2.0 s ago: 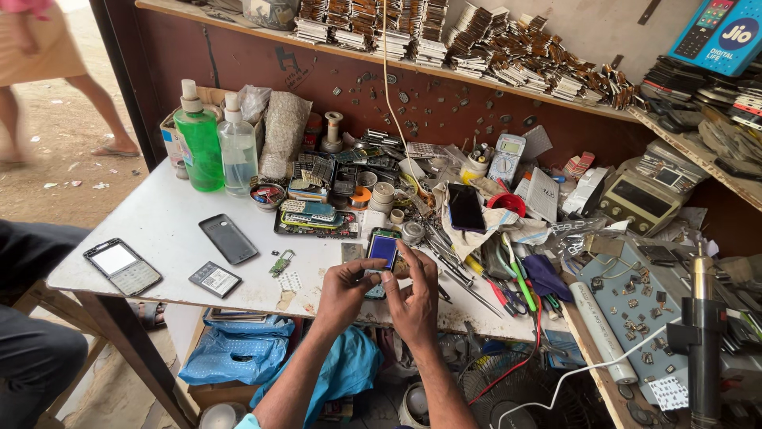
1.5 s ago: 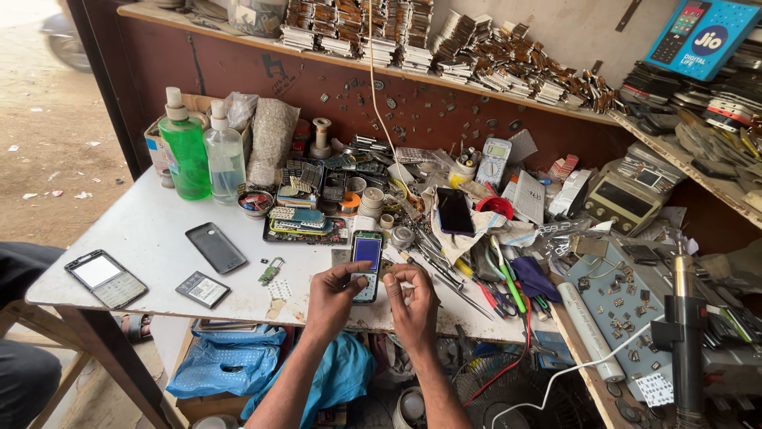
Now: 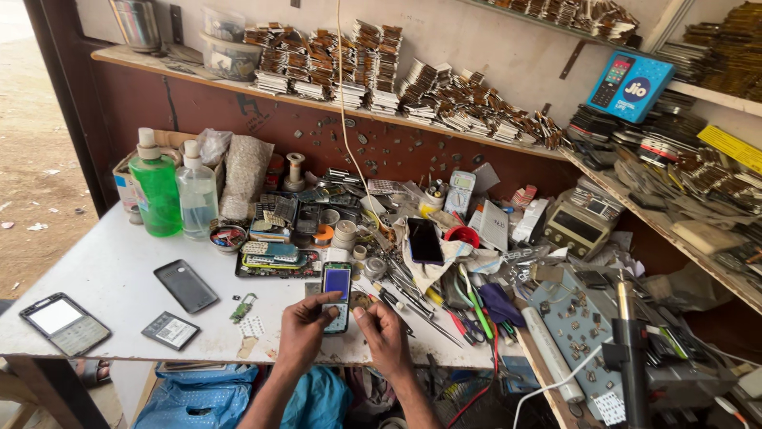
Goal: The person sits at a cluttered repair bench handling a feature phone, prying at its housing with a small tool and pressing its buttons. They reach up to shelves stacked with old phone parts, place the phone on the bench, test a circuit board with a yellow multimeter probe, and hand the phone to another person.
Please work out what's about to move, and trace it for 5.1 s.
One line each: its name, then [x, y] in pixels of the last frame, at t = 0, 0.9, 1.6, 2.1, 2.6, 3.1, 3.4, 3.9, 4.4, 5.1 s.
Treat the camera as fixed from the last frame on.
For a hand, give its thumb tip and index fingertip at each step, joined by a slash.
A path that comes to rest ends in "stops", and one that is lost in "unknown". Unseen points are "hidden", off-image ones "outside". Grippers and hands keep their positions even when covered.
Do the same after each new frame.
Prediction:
opened feature phone with blue screen: [336, 296] [328, 296] [329, 297] [336, 298] [346, 302] [348, 306] [341, 303] [344, 303] [351, 307] [351, 309]
small bunch of LCD screens with flex cables: hidden hidden hidden [383, 100] [383, 100] [383, 100] [383, 100] [383, 100] [372, 93] [358, 84]
left hand: [337, 311]/[341, 294] [330, 311]/[333, 294] [331, 310]/[334, 294] [337, 313]/[342, 298] [343, 320]/[349, 304] [348, 322]/[351, 307] [340, 321]/[344, 304] [341, 321]/[346, 304] [348, 323]/[352, 309] [353, 324]/[354, 309]
right hand: [359, 310]/[369, 328] [355, 313]/[367, 331] [352, 315]/[365, 334] [355, 321]/[367, 337] [368, 331]/[379, 346] [368, 355]/[388, 362] [361, 363]/[377, 369] [381, 111]/[385, 93] [361, 105]/[354, 80] [367, 93]/[360, 73]

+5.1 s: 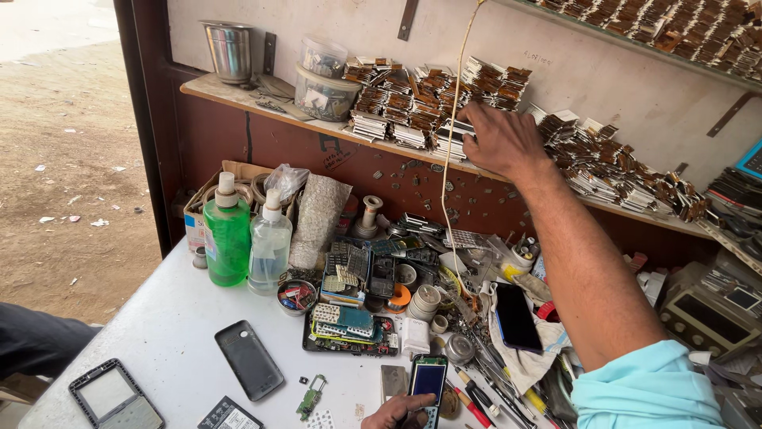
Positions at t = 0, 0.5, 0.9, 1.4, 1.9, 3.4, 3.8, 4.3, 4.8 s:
small bunch of LCD screens with flex cables: [464, 127] [479, 114] [489, 117] [475, 126] [471, 126] [497, 119] [382, 308] [359, 346] [340, 378]
left hand: [427, 411]/[431, 394] [419, 414]/[424, 396] [412, 415]/[419, 398] [417, 414]/[422, 397] [422, 412]/[426, 395] [424, 416]/[434, 398] outside/[441, 405] outside/[418, 410] [428, 423]/[437, 402]
right hand: [475, 140]/[469, 115] [490, 121]/[493, 105] [499, 126]/[504, 107] [486, 135]/[486, 114] [481, 135]/[480, 116] [507, 128]/[509, 112] [403, 317]/[394, 299] [353, 373]/[337, 345] [427, 208]/[430, 209]

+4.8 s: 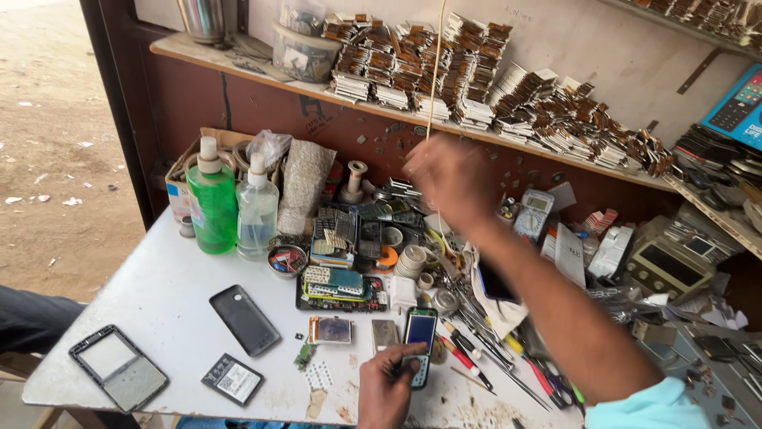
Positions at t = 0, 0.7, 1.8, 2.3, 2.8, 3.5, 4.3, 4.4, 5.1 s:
right hand: [410, 165]/[413, 167] [470, 123]/[443, 92] [462, 120]/[435, 98] [471, 125]/[436, 99] [466, 126]/[435, 95] [462, 128]/[430, 94] [465, 118]/[434, 86] [465, 119]/[435, 86] [462, 121]/[429, 98]

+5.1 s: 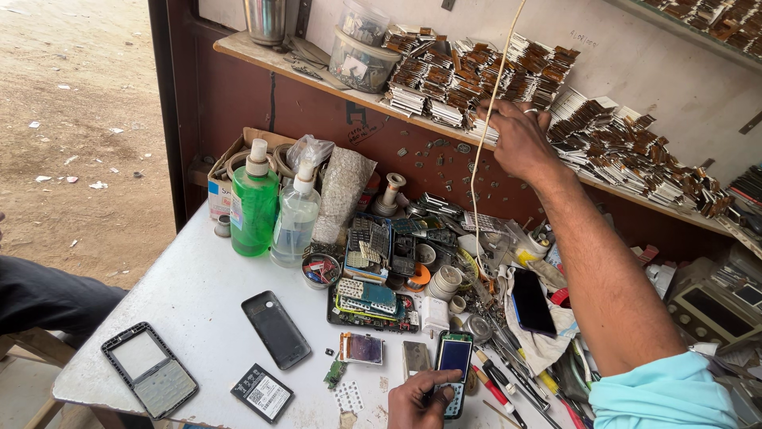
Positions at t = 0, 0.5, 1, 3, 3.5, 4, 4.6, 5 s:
opened feature phone with blue screen: [452, 373] [454, 374] [455, 375] [454, 381] [428, 371] [397, 359] stops
left hand: [448, 394]/[456, 374] [448, 395]/[456, 376] [447, 397]/[457, 377] [447, 403]/[457, 384] [435, 394]/[434, 368] [402, 379]/[403, 354] stops

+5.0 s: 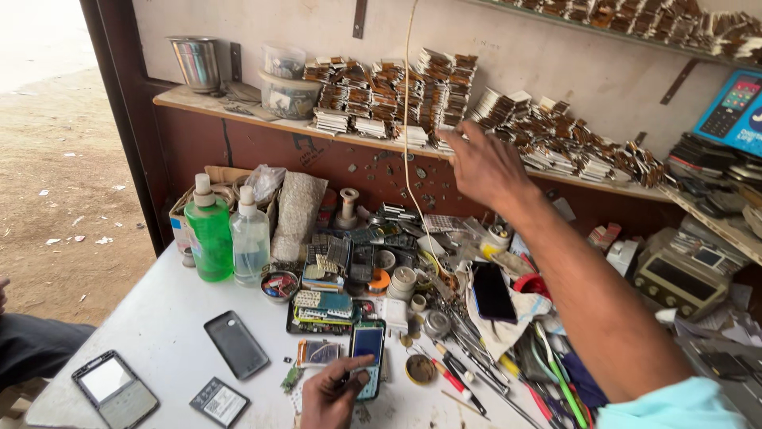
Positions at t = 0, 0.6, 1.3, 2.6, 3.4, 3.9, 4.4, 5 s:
opened feature phone with blue screen: [366, 357] [380, 361] stops
left hand: [365, 379]/[369, 361] [378, 382]/[381, 364] stops
right hand: [457, 159]/[441, 133] [447, 134]/[421, 99] [446, 121]/[424, 82] [444, 128]/[420, 85] [414, 110]/[404, 106] [404, 121]/[398, 106] [398, 132]/[396, 117] [391, 135]/[390, 109]

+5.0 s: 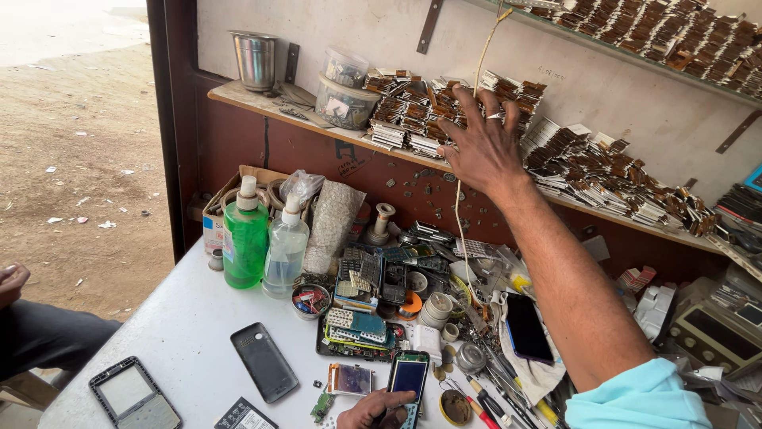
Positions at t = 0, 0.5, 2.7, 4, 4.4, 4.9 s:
opened feature phone with blue screen: [406, 389] [406, 391] [354, 384] [361, 387] stops
left hand: [403, 411]/[406, 394] [403, 414]/[408, 397] [363, 380]/[366, 383] [372, 386]/[380, 378] [374, 396]/[382, 388] [373, 394]/[381, 384]
right hand: [441, 155]/[444, 129] [500, 132]/[493, 142] unknown

